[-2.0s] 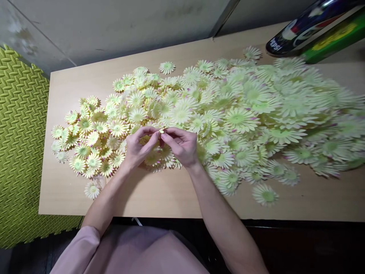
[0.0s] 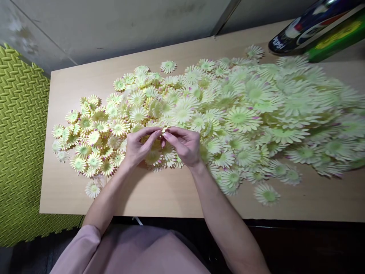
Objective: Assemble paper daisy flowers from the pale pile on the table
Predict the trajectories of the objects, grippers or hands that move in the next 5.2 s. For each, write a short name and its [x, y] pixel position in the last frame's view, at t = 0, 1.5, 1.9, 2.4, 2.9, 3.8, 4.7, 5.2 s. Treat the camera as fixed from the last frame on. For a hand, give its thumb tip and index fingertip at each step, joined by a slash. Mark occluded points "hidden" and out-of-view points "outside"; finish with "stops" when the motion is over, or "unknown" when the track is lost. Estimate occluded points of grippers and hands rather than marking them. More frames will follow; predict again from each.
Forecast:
left hand: [161, 134]/[163, 130] [161, 134]/[163, 130] [160, 134]/[162, 130] [158, 131]/[161, 130] [157, 128]/[154, 133] [160, 135]/[163, 129] stops

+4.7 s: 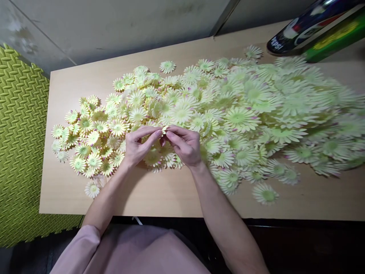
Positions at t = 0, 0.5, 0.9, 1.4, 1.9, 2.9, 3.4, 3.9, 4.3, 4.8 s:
thin stack of pale paper daisies: [165, 129] [165, 130] [164, 130] [159, 133] [167, 121] [164, 130] stops
left hand: [162, 135]/[165, 131] [161, 136]/[164, 131] [161, 134]/[163, 131] [155, 129]/[153, 133] [139, 124]/[135, 119] [160, 136]/[162, 131] stops
right hand: [168, 135]/[162, 137] [166, 136]/[161, 136] [166, 135]/[160, 135] [161, 137]/[160, 140] [173, 129]/[171, 132] [165, 137]/[163, 137] stops

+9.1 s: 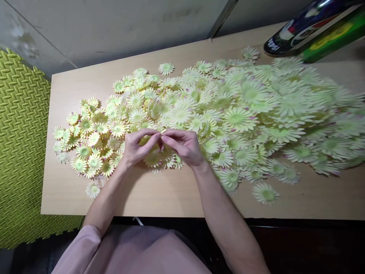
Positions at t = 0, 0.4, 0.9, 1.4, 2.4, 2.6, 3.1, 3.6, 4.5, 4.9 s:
thin stack of pale paper daisies: [161, 134] [162, 133] [161, 134] [159, 135] [158, 133] [162, 135] [164, 132] [164, 132] [169, 126] hidden
left hand: [159, 138]/[162, 135] [160, 137]/[162, 136] [159, 137]/[161, 137] [153, 129]/[151, 134] [152, 128]/[148, 127] [162, 136]/[160, 132] [161, 135]/[160, 131] [163, 136]/[164, 132] [159, 134]/[159, 120] [153, 132]/[149, 122]
right hand: [162, 139]/[159, 141] [163, 138]/[160, 139] [162, 138]/[160, 141] [165, 138]/[164, 142] [165, 137]/[165, 142] [164, 137]/[164, 141] [166, 134]/[165, 138] [167, 133]/[164, 135] [179, 124]/[176, 126] [165, 136]/[170, 120]

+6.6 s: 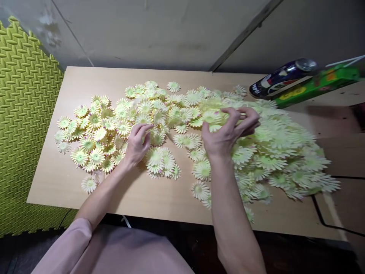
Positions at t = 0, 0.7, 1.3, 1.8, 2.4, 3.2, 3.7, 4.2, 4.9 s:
thick stack of yellowish paper daisies: hidden hidden hidden hidden hidden hidden [153, 130] [161, 134] [168, 145]
heap of pale green paper daisies: [251, 145] [249, 143] [260, 141] [249, 146] [255, 146] [255, 146] [256, 141] [257, 138] [257, 138]
left hand: [149, 133]/[154, 127] [150, 134]/[155, 128] [161, 140]/[163, 130] [162, 140]/[160, 129] [152, 135]/[157, 127] [155, 135]/[152, 120] [152, 132]/[158, 122] [164, 145]/[165, 124] [170, 158]/[174, 138]
right hand: [206, 121]/[219, 109] [195, 119]/[195, 121] [187, 113]/[171, 110] [222, 108]/[237, 112] [208, 101]/[215, 91] [193, 136]/[193, 128] [202, 167]/[220, 154] [190, 149]/[198, 139] [167, 151]/[162, 139]

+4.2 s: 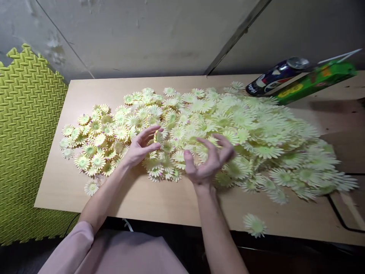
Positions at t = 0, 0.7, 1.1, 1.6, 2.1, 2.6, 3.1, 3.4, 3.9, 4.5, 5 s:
thick stack of yellowish paper daisies: [158, 138] [166, 148] [165, 148] [164, 145] [157, 141] [162, 145] stops
left hand: [161, 148]/[161, 128] [167, 160]/[171, 141] [167, 163]/[169, 141] [166, 161]/[168, 138] [165, 148]/[162, 128] [168, 157]/[155, 140] [168, 151]/[160, 147] [165, 144]/[160, 145] [164, 142]/[159, 144] stops
right hand: [187, 151]/[195, 141] [164, 154]/[160, 142] [165, 150]/[166, 144] [168, 146]/[165, 144] [171, 141]/[165, 142] [170, 146]/[167, 147] [168, 148]/[166, 147] [168, 148]/[165, 146] [164, 151]/[164, 148] [160, 151]/[160, 149] [160, 151]/[161, 148]

